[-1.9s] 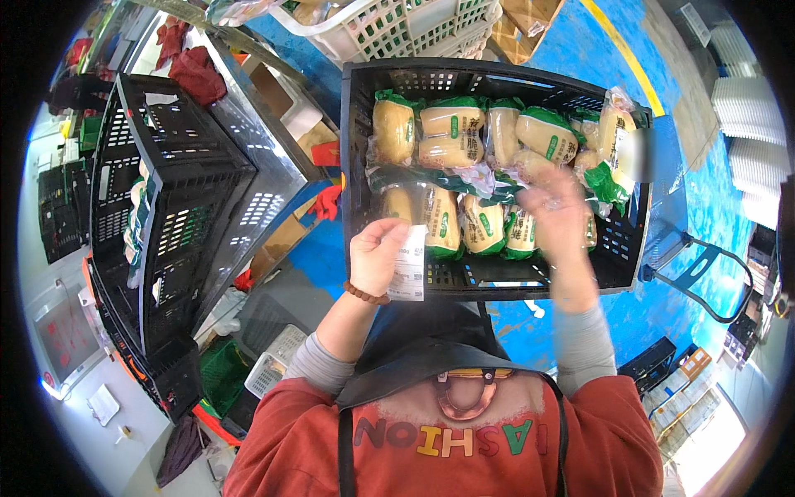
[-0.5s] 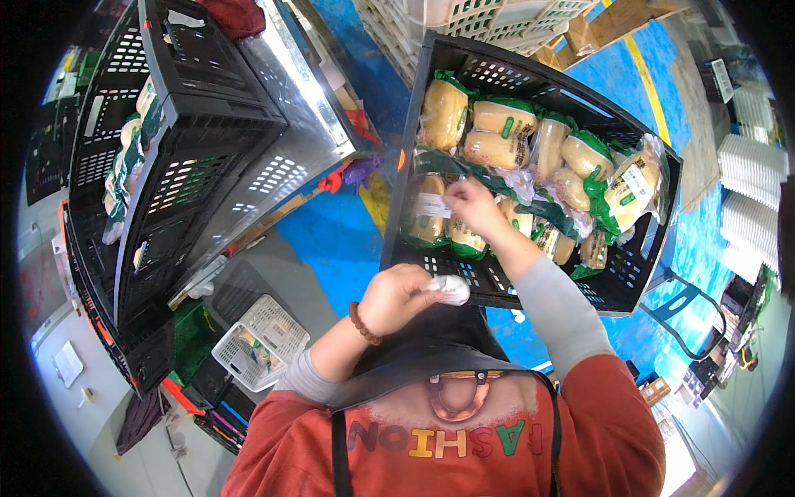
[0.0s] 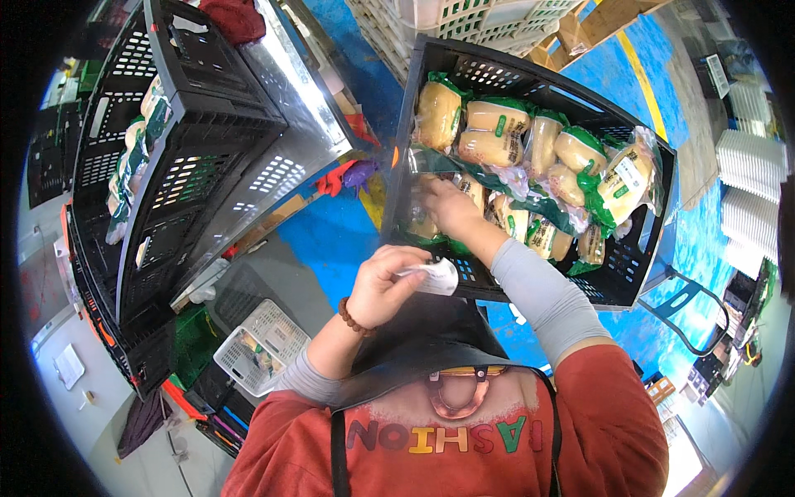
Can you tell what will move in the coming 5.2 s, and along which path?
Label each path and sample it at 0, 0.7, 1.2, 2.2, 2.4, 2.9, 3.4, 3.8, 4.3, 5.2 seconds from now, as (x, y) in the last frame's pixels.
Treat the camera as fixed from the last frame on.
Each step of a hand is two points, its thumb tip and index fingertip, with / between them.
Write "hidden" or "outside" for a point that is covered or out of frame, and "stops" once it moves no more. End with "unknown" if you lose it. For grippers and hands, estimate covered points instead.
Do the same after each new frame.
strip of white labels: (435, 276) (447, 279) (464, 282) (501, 273) (487, 284) (474, 271) (471, 269) (467, 272) (511, 267) (524, 282)
small white sticker: hidden hidden hidden (523, 251) (521, 243) (541, 193) (515, 211) stops
left hand: (422, 276)/(424, 265) (449, 271)/(439, 265) (459, 279)/(444, 270) (489, 256)/(477, 248) (468, 250)/(471, 241) (480, 223)/(482, 219) (476, 205)/(478, 203) (468, 227)/(473, 224) (511, 232)/(521, 200) (534, 234)/(532, 231)
right hand: (430, 203)/(424, 190) (467, 266)/(466, 258) (477, 204)/(484, 203) (522, 252)/(523, 247) (523, 238)/(523, 235) (540, 198)/(539, 195) (514, 211)/(514, 209) (524, 212)/(531, 208) (530, 252)/(526, 238) (587, 266)/(584, 263)

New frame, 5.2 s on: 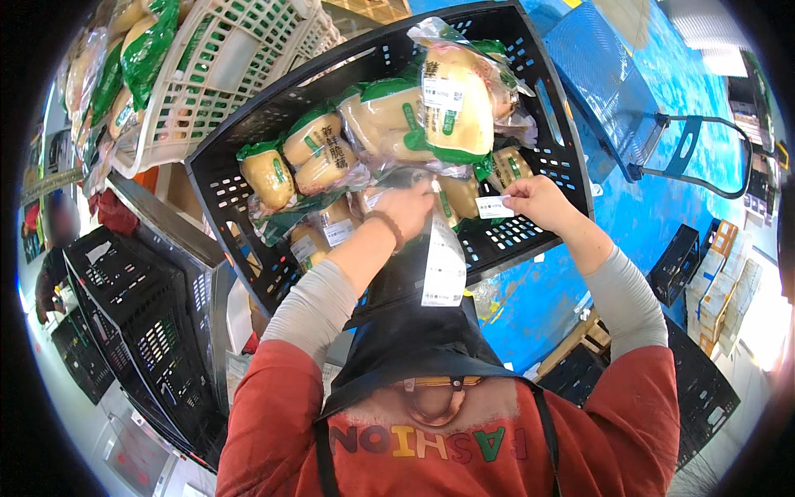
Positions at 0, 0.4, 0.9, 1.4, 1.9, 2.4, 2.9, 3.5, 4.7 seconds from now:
strip of white labels: (443, 261) (438, 256) (446, 253) (450, 255) (488, 257) (469, 285) (345, 286) (303, 366) (339, 278)
green-trimmed bag of potatoes: (455, 99) (455, 99) (455, 99) (455, 99) (455, 99) (455, 99) (446, 104) (328, 262) (249, 288)
small white sticker: (494, 206) (448, 190) stops
small white sticker: hidden hidden hidden (451, 223) (507, 171) hidden hidden (500, 165) (500, 165)
left hand: (423, 210)/(424, 204) (411, 183)/(437, 162) (408, 197)/(424, 186) (429, 218)/(435, 210) (467, 254)/(449, 246) (446, 289)/(450, 278) (310, 268)/(305, 259) (279, 360)/(282, 356) (302, 235)/(302, 239)
right hand: (505, 204)/(503, 200) (458, 190)/(461, 184) (463, 175)/(472, 169) (460, 227)/(457, 219) (511, 168)/(516, 166) (507, 169)/(508, 158) (461, 133)/(493, 108) (370, 254)/(381, 231) (316, 230)/(317, 222)

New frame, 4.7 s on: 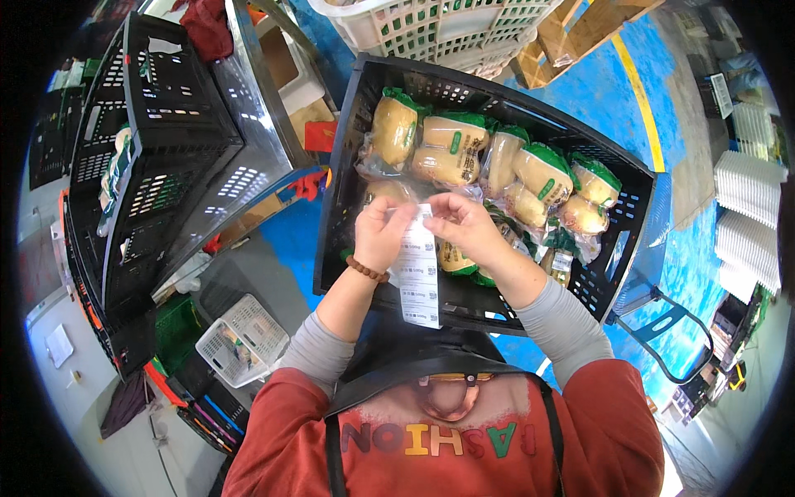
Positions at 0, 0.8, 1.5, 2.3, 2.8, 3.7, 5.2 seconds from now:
strip of white labels: (419, 267) (433, 266) (432, 258) (453, 264) (448, 264) (449, 273) (501, 299)
small white sticker: (419, 212) hidden hidden (403, 137) stops
small white sticker: hidden hidden hidden (447, 207) (447, 185) (440, 169) (450, 168)
left hand: (411, 209)/(407, 212) (410, 218)/(410, 208) (405, 209)/(405, 194) (436, 210)/(430, 206) (437, 217)/(431, 215) (453, 242)/(444, 234) (483, 260)/(481, 250)
right hand: (431, 216)/(430, 208) (406, 141)/(398, 138) (404, 138)/(414, 132) (472, 203)/(468, 201) (468, 179)/(465, 178) (451, 185)/(442, 160) (538, 213)/(536, 198)

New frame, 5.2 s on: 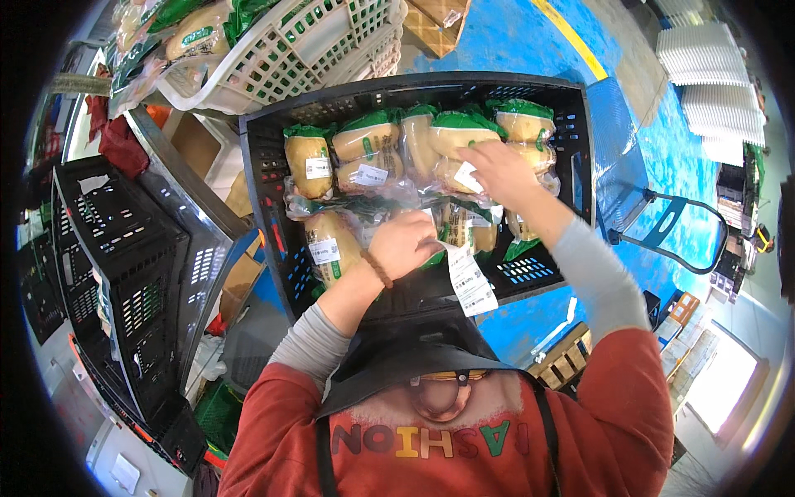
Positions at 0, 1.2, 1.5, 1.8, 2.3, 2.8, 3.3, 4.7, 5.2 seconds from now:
strip of white labels: (468, 278) (446, 270) (476, 282) (492, 290) (471, 308) (468, 295) (477, 270) (414, 290) (415, 297)
green-trimmed bag of potatoes: (461, 154) (438, 200) (438, 200) (438, 200) (438, 200) (438, 200) (438, 200) (420, 199) (492, 251)
green-trimmed bag of potatoes: (528, 140) (528, 140) (528, 140) (528, 140) (528, 140) (480, 199) (508, 205) (534, 229) (534, 229)
small white sticker: (470, 176) (427, 211) (417, 220) stops
small white sticker: hidden hidden hidden (515, 262) (526, 244) (536, 226) stops
left hand: (435, 249)/(430, 240) (415, 226)/(417, 220) (464, 243)/(468, 231) (484, 261)/(478, 258) (484, 263)/(468, 264) (476, 239)/(458, 199) (468, 191)/(452, 183) (406, 234)/(374, 209) (449, 249)/(465, 221)
right hand: (473, 179)/(465, 166) (475, 236)/(465, 228) (478, 257)/(476, 248) (509, 256)/(509, 251) (484, 232)/(481, 223) (497, 210)/(508, 198) (519, 215)/(504, 206) (422, 186)/(438, 148) (502, 251)/(530, 231)

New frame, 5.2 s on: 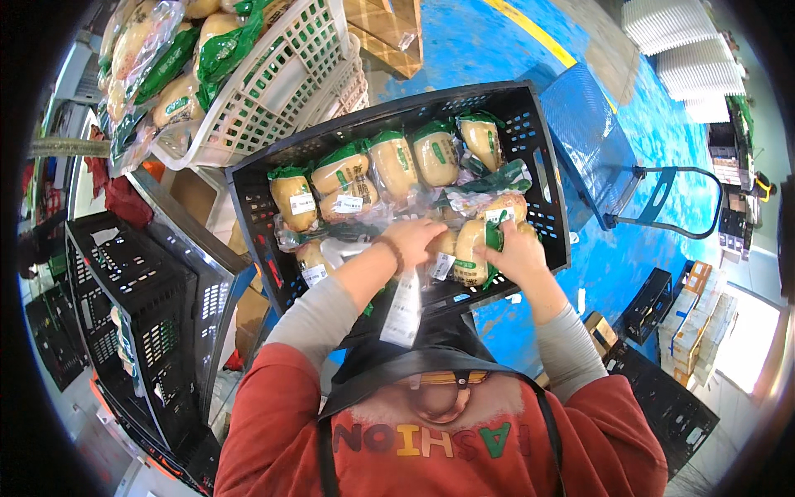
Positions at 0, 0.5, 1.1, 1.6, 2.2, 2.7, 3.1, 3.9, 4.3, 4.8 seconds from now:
strip of white labels: (404, 307) (408, 273) (416, 287) (458, 277) (461, 272) (457, 261) (489, 254) (476, 265) (465, 245) (471, 250)
green-trimmed bag of potatoes: (462, 252) (445, 252) (430, 247) (416, 241) stops
small white sticker: hidden hidden (401, 237) hidden hidden (402, 174) stops
small white sticker: hidden hidden hidden hidden hidden (443, 213) (460, 156) (442, 159) stops
left hand: (428, 258)/(440, 230) (387, 185)/(389, 183) (400, 251)/(396, 235) (435, 241)/(428, 238) (427, 247)/(421, 237) (429, 225)/(422, 210) (479, 219)/(470, 216) (467, 230)/(458, 226) (431, 211)/(430, 207) (460, 209)/(454, 207)
right hand: (477, 252)/(504, 229) (449, 259)/(467, 236) (414, 236)/(410, 229) (416, 160)/(409, 160) (403, 182)/(401, 179) (452, 217)/(443, 207) (470, 154)/(469, 153) (430, 163)/(425, 162) (446, 161)/(444, 157) (475, 200)/(471, 197)

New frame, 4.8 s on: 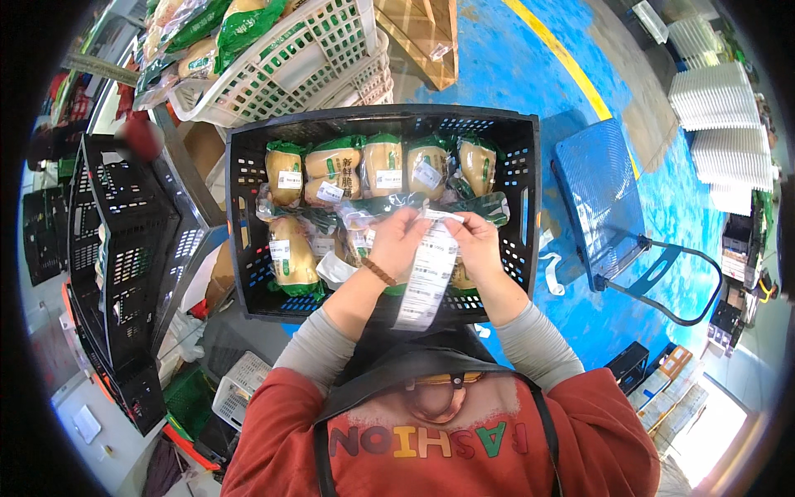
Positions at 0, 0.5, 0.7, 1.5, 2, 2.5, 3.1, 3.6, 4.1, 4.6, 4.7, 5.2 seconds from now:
strip of white labels: (429, 271) (469, 303) (472, 297) (451, 288) (232, 302) (210, 300) (395, 247) (392, 232) (151, 286) (153, 263) stops
green-trimmed bag of potatoes: (370, 245) (370, 245) (370, 245) (370, 245) (376, 257) (377, 258) (420, 257) stops
green-trimmed bag of potatoes: (466, 271) (466, 271) (466, 271) (466, 271) (466, 271) (466, 271) (471, 254) (468, 266) (457, 263) stops
green-trimmed bag of potatoes: hidden hidden hidden hidden hidden hidden hidden outside outside outside (172, 1) (149, 221)
small white sticker: (443, 217) (457, 195) (462, 187) (476, 163) (479, 173) (479, 173) (479, 173) (479, 173) (479, 173) (479, 173) (479, 173) hidden
left hand: (428, 227)/(424, 224) (433, 270)/(430, 263) (429, 267)/(424, 260) (401, 269)/(396, 263) (219, 299)/(221, 294) (199, 312)/(206, 293) (408, 262)/(406, 263) (398, 257)/(393, 252) (148, 267)/(146, 263) (177, 228)/(181, 226) (181, 219)/(177, 197) (169, 261)/(194, 202)
right hand: (447, 223)/(445, 219) (491, 182)/(491, 180) (484, 179)/(480, 175) (474, 172)/(487, 171) (402, 238)/(431, 206) (394, 258)/(417, 217) (472, 260)/(499, 237) (466, 262)/(469, 243) (217, 102)/(219, 74) outside outside (114, 170)/(123, 169)

